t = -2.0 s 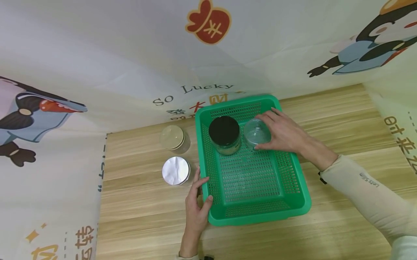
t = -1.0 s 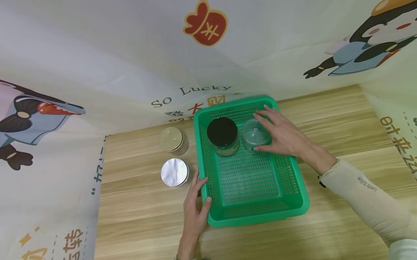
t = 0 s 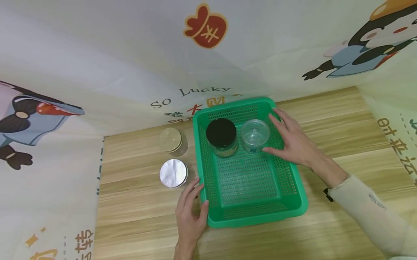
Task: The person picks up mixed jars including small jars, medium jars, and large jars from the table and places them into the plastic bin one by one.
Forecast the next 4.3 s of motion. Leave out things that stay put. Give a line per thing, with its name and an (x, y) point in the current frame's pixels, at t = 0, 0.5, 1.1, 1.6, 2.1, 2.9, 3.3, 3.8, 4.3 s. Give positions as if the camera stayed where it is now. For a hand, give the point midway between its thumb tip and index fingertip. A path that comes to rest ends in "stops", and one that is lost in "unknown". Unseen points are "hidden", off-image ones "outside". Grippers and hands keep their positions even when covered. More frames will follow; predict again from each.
left hand: (201, 187) (192, 191) (181, 186) (178, 180) (174, 177) (171, 170) (171, 170) (174, 169) (175, 173)
right hand: (258, 133) (265, 136) (267, 142) (269, 146) (270, 148) (274, 149) stops

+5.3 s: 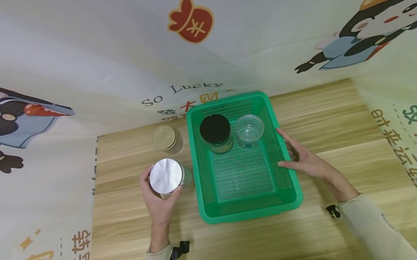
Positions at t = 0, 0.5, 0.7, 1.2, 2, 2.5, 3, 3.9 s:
clear jar with silver lid: (167, 177) (164, 174) (165, 172) (178, 169) (195, 161) (198, 157) (207, 155) (214, 160)
left hand: (166, 173) (163, 169) (164, 168) (175, 165) (191, 157) (194, 153) (204, 151) (212, 157)

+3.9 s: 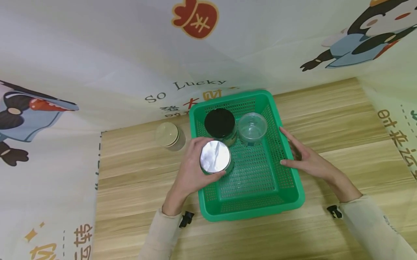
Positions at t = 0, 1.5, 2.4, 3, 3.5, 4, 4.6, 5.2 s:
clear jar with silver lid: (216, 157) (225, 161) stops
left hand: (214, 155) (222, 159) (222, 162) (223, 163) (219, 163) (202, 150) (195, 144) (185, 139)

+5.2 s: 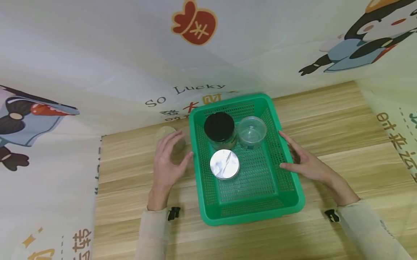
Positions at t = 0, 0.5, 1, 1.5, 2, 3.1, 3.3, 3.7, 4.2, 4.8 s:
left hand: (185, 143) (181, 141) (178, 141) (175, 139) stops

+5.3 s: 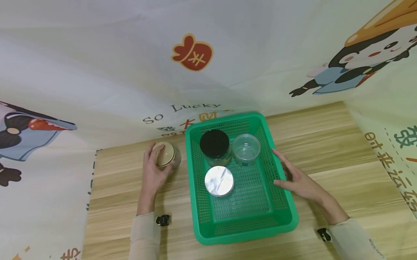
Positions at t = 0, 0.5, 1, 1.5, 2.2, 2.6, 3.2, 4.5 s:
clear jar with gold lid: (166, 155) (166, 155) (163, 157) (163, 159) (158, 155) (159, 155) (164, 157) (172, 163)
left hand: (167, 153) (167, 153) (165, 155) (165, 156) (161, 153) (162, 152) (167, 154) (175, 161)

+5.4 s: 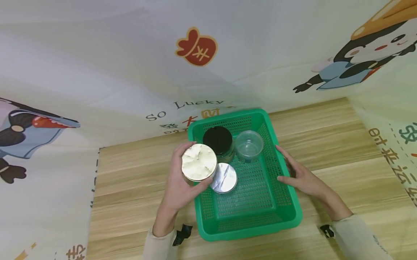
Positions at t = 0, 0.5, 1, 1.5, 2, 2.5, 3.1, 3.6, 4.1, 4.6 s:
clear jar with gold lid: (199, 162) (210, 163) (219, 164) (228, 161) (246, 162) (251, 163) (258, 166) (258, 171) (262, 174) (261, 176)
left hand: (199, 159) (209, 159) (217, 161) (225, 157) (242, 160) (246, 160) (252, 163) (253, 168) (256, 171) (255, 173)

